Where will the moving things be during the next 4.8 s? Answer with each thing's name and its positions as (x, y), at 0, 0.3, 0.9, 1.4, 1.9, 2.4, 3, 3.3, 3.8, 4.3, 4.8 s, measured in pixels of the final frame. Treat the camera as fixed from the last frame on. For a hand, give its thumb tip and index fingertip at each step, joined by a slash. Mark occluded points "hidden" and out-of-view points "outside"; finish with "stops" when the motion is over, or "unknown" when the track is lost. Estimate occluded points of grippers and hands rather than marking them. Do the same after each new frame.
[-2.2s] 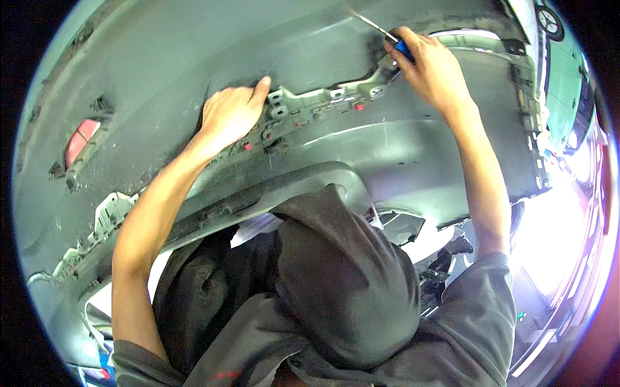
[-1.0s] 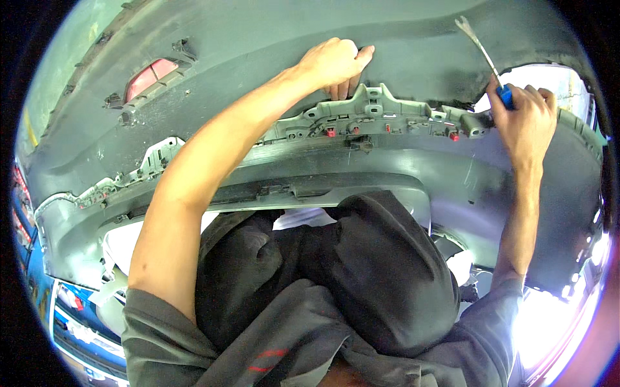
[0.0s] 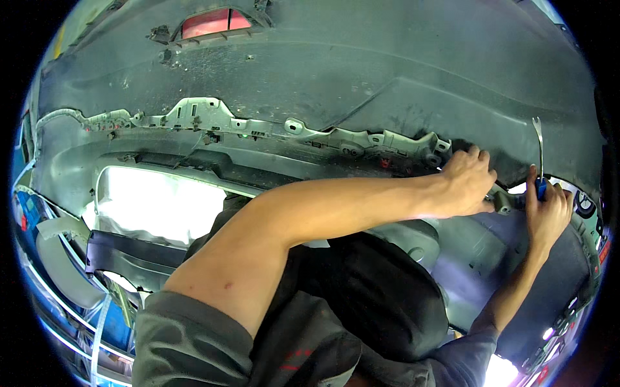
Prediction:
blue-handled trim clip pry tool: (541, 176) (527, 163) (417, 123) (406, 109) (384, 108) (402, 100) (502, 257) (451, 255) (441, 250) (435, 247) (435, 246)
large dark gray car bumper: (294, 131) (296, 129) (295, 131) (299, 133) (300, 131) (299, 128) (288, 125) (340, 181) (371, 174) stops
left hand: (484, 211)/(479, 177) (475, 210)/(474, 171) (469, 196)/(477, 177) (472, 195)/(478, 176) (476, 216)/(479, 208) (483, 192)/(490, 183) (480, 203)/(457, 166) (480, 198)/(455, 160) (492, 167)/(446, 157) (486, 157)/(449, 146) (484, 162)/(455, 153)
right hand: (532, 170)/(542, 191) (519, 162)/(532, 160) (423, 116)/(423, 106) (404, 119)/(429, 112) (363, 124)/(403, 137) (380, 113)/(408, 127) (483, 242)/(479, 243) (441, 248)/(442, 249) (432, 246)/(434, 243) (428, 243)/(433, 239) (428, 243)/(432, 239)

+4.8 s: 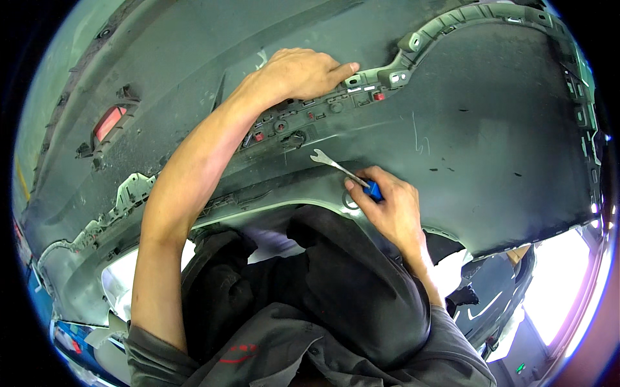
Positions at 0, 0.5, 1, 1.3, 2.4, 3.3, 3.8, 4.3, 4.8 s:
blue-handled trim clip pry tool: (365, 184) (357, 184) (256, 170) (253, 167) (241, 185) (213, 184) (210, 194) (351, 58) (317, 68)
large dark gray car bumper: (245, 160) (213, 172) (196, 172) (198, 170) (212, 172) (202, 176) (202, 178) (204, 170) (193, 159)
left hand: (356, 69)/(333, 84) (337, 79)/(316, 78) (320, 86)/(305, 79) (318, 93)/(309, 88) (313, 95)/(315, 82) (311, 93)/(297, 92) (308, 87)/(299, 84) (300, 93)/(298, 79) (257, 92)/(274, 81)
right hand: (350, 186)/(360, 178) (343, 193)/(364, 181) (264, 180)/(276, 168) (256, 177)/(270, 167) (234, 191)/(258, 198) (205, 182)/(214, 203) (200, 181)/(204, 196) (302, 46)/(318, 57) (293, 73)/(324, 82)

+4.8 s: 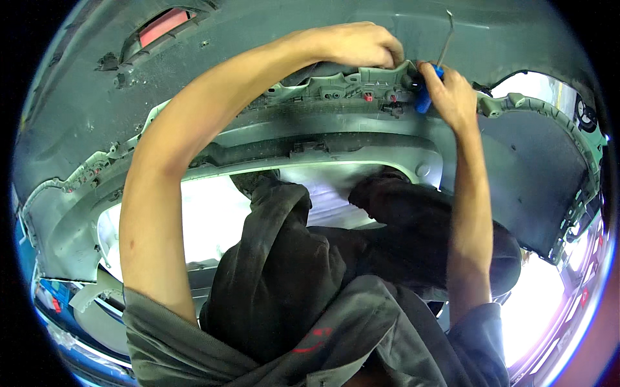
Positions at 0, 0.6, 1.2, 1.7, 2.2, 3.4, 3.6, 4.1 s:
blue-handled trim clip pry tool: (438, 68) (435, 67) (442, 71) (446, 65) (448, 51) (446, 54) (434, 55) (422, 79)
large dark gray car bumper: (276, 97) (273, 101) (272, 96) (278, 91) (273, 85) (285, 86) (279, 81) (276, 84)
left hand: (388, 63)/(397, 58) (336, 41)/(370, 37) (341, 37)/(369, 29) (230, 159)/(213, 141) (217, 168)/(215, 164) (226, 170)/(219, 164) (226, 177)/(217, 162) (220, 110)/(220, 94)
right hand: (423, 63)/(432, 78) (417, 70)/(426, 80) (424, 66)/(428, 72) (429, 53)/(437, 64) (429, 43)/(447, 61) (433, 56)/(432, 42) (421, 41)/(436, 62) (419, 40)/(431, 62)

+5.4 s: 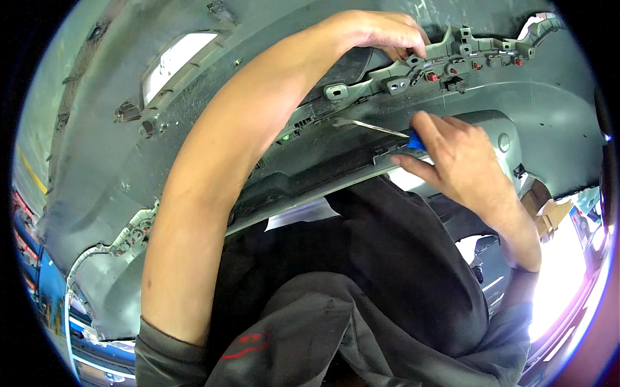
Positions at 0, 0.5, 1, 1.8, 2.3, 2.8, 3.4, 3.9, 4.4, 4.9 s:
blue-handled trim clip pry tool: (407, 137) (376, 138) (368, 138) (338, 145) (342, 172) (456, 157) (364, 98) (365, 101) (368, 107) (367, 91)
large dark gray car bumper: (335, 96) (340, 96) (342, 96) (347, 94) (341, 105) (330, 111) (332, 114) (331, 116) (332, 123) (327, 119)
left hand: (427, 56)/(428, 56) (432, 58)/(430, 54) (431, 58)/(430, 58) (422, 58)/(419, 68) (419, 80)/(416, 87) (390, 67)/(406, 65) (377, 78)/(389, 39) (374, 75)/(388, 36) (369, 69)/(381, 33) (352, 57)/(359, 28)
right hand: (402, 155)/(427, 135) (378, 152)/(398, 140) (367, 148)/(389, 142) (336, 145)/(346, 169) (330, 174)/(338, 186) (418, 167)/(418, 162) (364, 116)/(381, 99) (360, 115)/(380, 87) (363, 124)/(382, 101) (369, 111)/(378, 102)

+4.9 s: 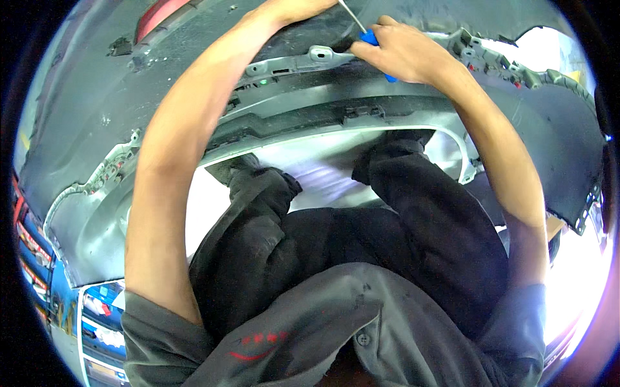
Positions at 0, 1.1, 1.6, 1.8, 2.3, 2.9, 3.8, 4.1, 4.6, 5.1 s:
blue-handled trim clip pry tool: (365, 33) (326, 52) (296, 42) (307, 24) (300, 23) (289, 26) (296, 18) (306, 90) (298, 103) (284, 97)
large dark gray car bumper: (321, 57) (257, 75) (243, 76) (236, 72) (246, 78) (243, 75) (261, 73) (252, 77) stops
left hand: outside (185, 114)/(164, 96) (187, 118)/(166, 99) (189, 112)/(166, 95) (184, 120)/(164, 104) (229, 50)/(211, 50) (247, 57)/(216, 67) (245, 56)/(219, 65) (251, 57)/(224, 67) (252, 56)/(227, 66)
right hand: (365, 50)/(378, 49) (320, 63)/(320, 44) (282, 54)/(316, 63) (287, 38)/(326, 50) (281, 39)/(315, 44) (274, 40)/(306, 46) (280, 17)/(299, 21) (286, 101)/(314, 86) (293, 111)/(317, 106) (286, 106)/(312, 107)

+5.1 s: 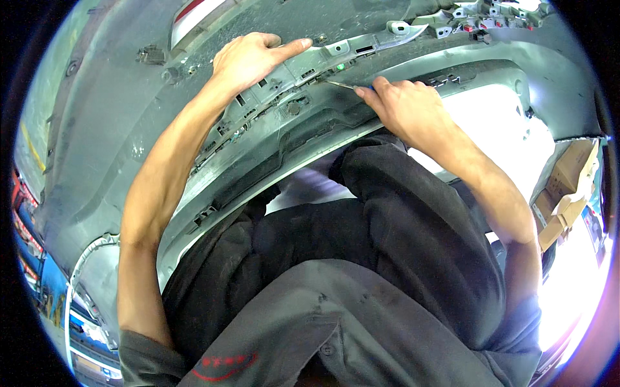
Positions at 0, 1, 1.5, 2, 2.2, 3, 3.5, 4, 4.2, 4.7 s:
blue-handled trim clip pry tool: (355, 88) (352, 97) (336, 32) (314, 36) (314, 33) (330, 23) (413, 103) (368, 101) (366, 92) (366, 91)
large dark gray car bumper: (310, 73) (318, 75) (311, 71) (295, 81) (295, 78) (311, 66) (324, 72) stops
left hand: (310, 46)/(273, 65) (306, 41)/(286, 62) (293, 36)/(273, 61) (298, 28)/(281, 45) (304, 22)/(275, 50) (321, 71)/(297, 55) (305, 88)/(298, 48) (310, 82)/(298, 48) (312, 81)/(298, 48) (307, 51)/(295, 45)
right hand: (362, 96)/(385, 95) (354, 98)/(379, 120) (324, 43)/(340, 36) (303, 47)/(331, 52) (305, 43)/(334, 51) (326, 30)/(343, 37) (414, 108)/(427, 101) (373, 112)/(391, 100) (370, 103)/(388, 94) (367, 101)/(386, 95)

